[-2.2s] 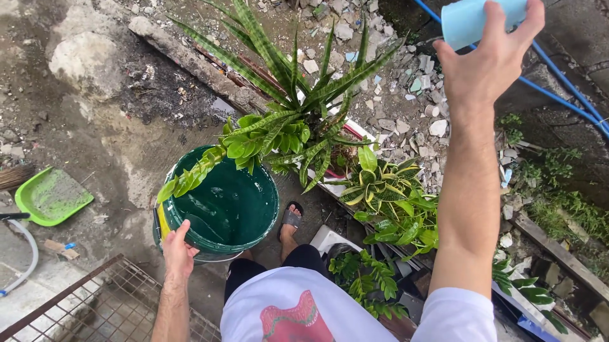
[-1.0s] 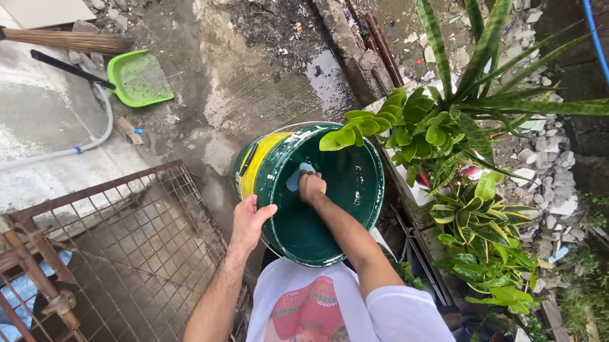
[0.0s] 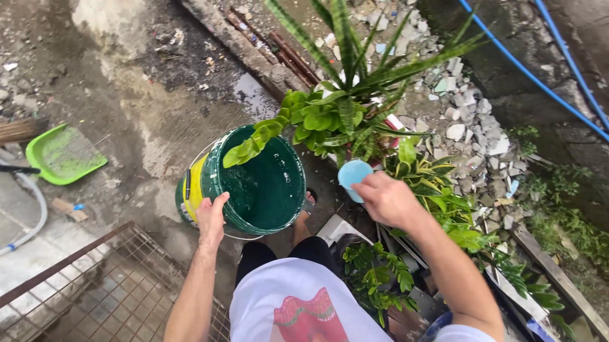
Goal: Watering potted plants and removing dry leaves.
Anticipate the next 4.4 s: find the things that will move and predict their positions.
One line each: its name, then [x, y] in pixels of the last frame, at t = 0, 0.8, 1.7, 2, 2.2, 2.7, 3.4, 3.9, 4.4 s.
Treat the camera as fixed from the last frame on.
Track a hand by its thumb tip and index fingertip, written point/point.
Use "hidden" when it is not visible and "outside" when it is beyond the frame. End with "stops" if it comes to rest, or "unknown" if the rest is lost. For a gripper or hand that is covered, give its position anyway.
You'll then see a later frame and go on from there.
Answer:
green bucket with yellow label: [244, 182] [260, 184] [263, 184] [262, 185] [261, 184] [262, 186] [254, 213] [230, 211] [245, 202]
light blue plastic cup: [356, 180] [541, 70] [559, 30] [523, 83] [497, 124] [469, 175] [239, 214] [251, 182] [381, 252]
left hand: [225, 194]/[223, 199] [237, 192]/[234, 200] [238, 194]/[234, 202] [237, 195]/[233, 203] [238, 194]/[234, 202] [239, 196]/[235, 202] [227, 235]/[224, 229] [206, 230]/[201, 228] [226, 205]/[220, 208]
right hand: [364, 196]/[353, 187] [554, 71]/[539, 61] [582, 25]/[559, 12] [536, 81]/[515, 74] [503, 121]/[483, 115] [449, 157]/[432, 154] [241, 207]/[242, 206] [258, 198]/[255, 193] [378, 259]/[379, 253]

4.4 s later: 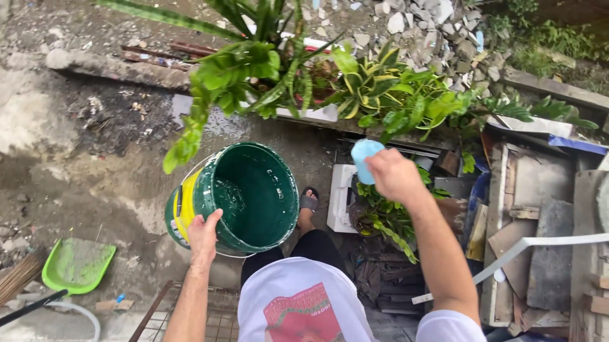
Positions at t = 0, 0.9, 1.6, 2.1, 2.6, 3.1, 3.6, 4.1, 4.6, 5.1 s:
green bucket with yellow label: [234, 199] [278, 188] [279, 186] [297, 190] [301, 205] [278, 185] [288, 179] [292, 179] [289, 178] [297, 179]
light blue plastic cup: [367, 161] [432, 102] [451, 116] [321, 187] [275, 189] [355, 145] [448, 97] [455, 74] [449, 70] [343, 148]
left hand: [219, 211]/[217, 217] [255, 205]/[254, 206] [259, 203]/[256, 205] [276, 210]/[272, 209] [262, 243]/[257, 238] [256, 203]/[254, 201] [263, 207]/[258, 207] [267, 209]/[262, 208] [266, 210]/[261, 210] [275, 207]/[268, 208]
right hand: [369, 168]/[367, 163] [438, 98]/[430, 92] [452, 105]/[442, 103] [330, 181]/[325, 176] [279, 183]/[276, 180] [362, 160]/[359, 153] [454, 96]/[446, 92] [459, 65]/[450, 62] [453, 62]/[443, 61] [357, 145]/[353, 144]

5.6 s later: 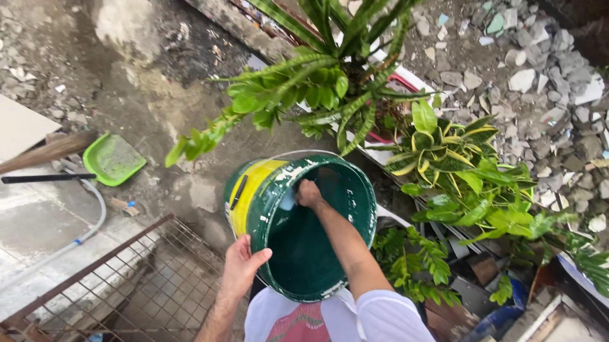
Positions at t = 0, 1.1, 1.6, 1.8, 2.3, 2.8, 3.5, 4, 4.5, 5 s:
green bucket with yellow label: [302, 226] [294, 203] [294, 199] [290, 198] [280, 205] [271, 258] [306, 246] [320, 251] [328, 265] [330, 267]
light blue plastic cup: [288, 198] [532, 208] [590, 249] [572, 281] [282, 211] [282, 202] outside outside outside outside
left hand: [268, 251]/[263, 241] [274, 206]/[274, 204] [267, 208]/[267, 206] [261, 204]/[260, 202] [254, 212]/[252, 210] [220, 263]/[222, 252] [281, 248]/[278, 240] [290, 253]/[287, 246] [301, 267]/[298, 257] [303, 273]/[298, 264]
right hand: [295, 194]/[295, 188] [543, 205]/[541, 198] [601, 225]/[584, 216] [571, 243]/[558, 237] [296, 215]/[296, 213] [285, 213]/[288, 210] outside outside outside outside

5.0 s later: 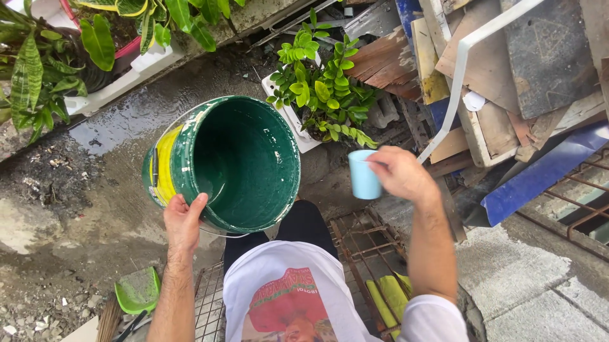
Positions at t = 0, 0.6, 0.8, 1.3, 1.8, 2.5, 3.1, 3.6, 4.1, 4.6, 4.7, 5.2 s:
green bucket with yellow label: [224, 166] [243, 205] [246, 204] [207, 175] [175, 183] [188, 171] [135, 123] [124, 134] [98, 139] [162, 187] [162, 188] [139, 184]
light blue plastic cup: [364, 174] [243, 201] [257, 195] [303, 175] [353, 165] [320, 171] hidden hidden hidden [286, 91] [262, 65] outside
left hand: [203, 197]/[198, 197] [220, 266]/[209, 252] [222, 261]/[212, 247] [211, 194]/[204, 201] [188, 197]/[175, 211] [193, 208]/[170, 207] [230, 240]/[192, 242] [242, 251]/[198, 253] [230, 255]/[183, 259] [150, 247]/[136, 249] [149, 241]/[137, 244] [140, 224]/[127, 227]
right hand: [370, 168]/[366, 165] [212, 182]/[209, 178] [213, 162]/[210, 155] [312, 193]/[306, 186] [351, 160]/[353, 160] [330, 183]/[324, 180] [268, 164]/[262, 151] [271, 162]/[262, 151] [274, 163]/[262, 152] [292, 106]/[291, 101] [270, 78]/[269, 73] outside

